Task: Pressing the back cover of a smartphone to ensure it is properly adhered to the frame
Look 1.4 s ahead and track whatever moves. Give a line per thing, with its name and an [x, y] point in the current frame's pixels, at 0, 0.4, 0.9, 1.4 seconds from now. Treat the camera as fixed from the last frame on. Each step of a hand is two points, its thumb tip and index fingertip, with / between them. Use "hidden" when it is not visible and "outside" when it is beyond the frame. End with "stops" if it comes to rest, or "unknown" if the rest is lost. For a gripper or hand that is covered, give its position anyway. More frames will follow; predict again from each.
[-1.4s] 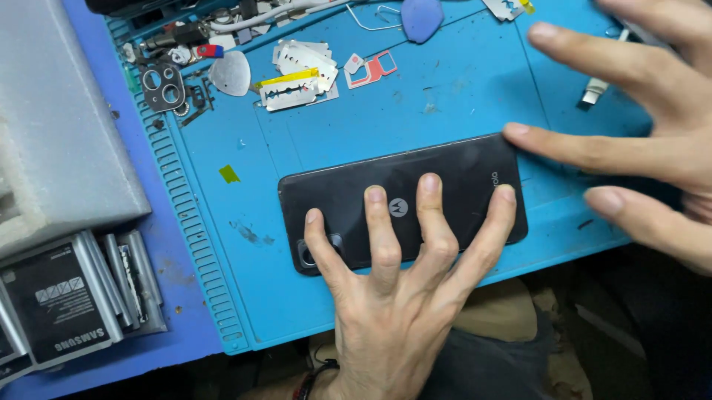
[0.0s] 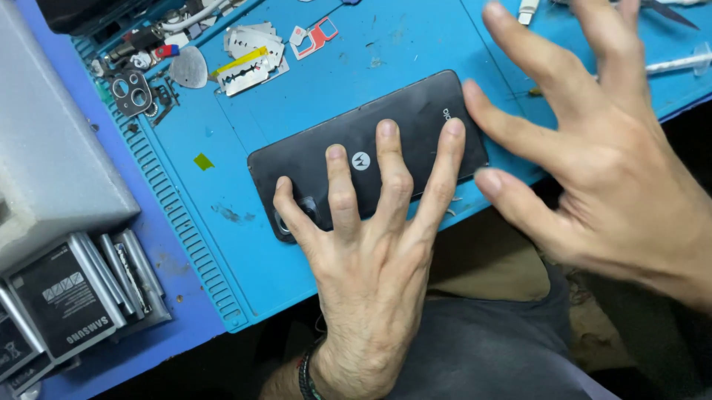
left hand: [422, 171]/[453, 121] [413, 205]/[457, 131] [329, 297]/[410, 183] [298, 251]/[401, 195]
right hand: [480, 177]/[473, 101] [516, 212]/[517, 134] [531, 261]/[494, 178] [433, 315]/[352, 227]

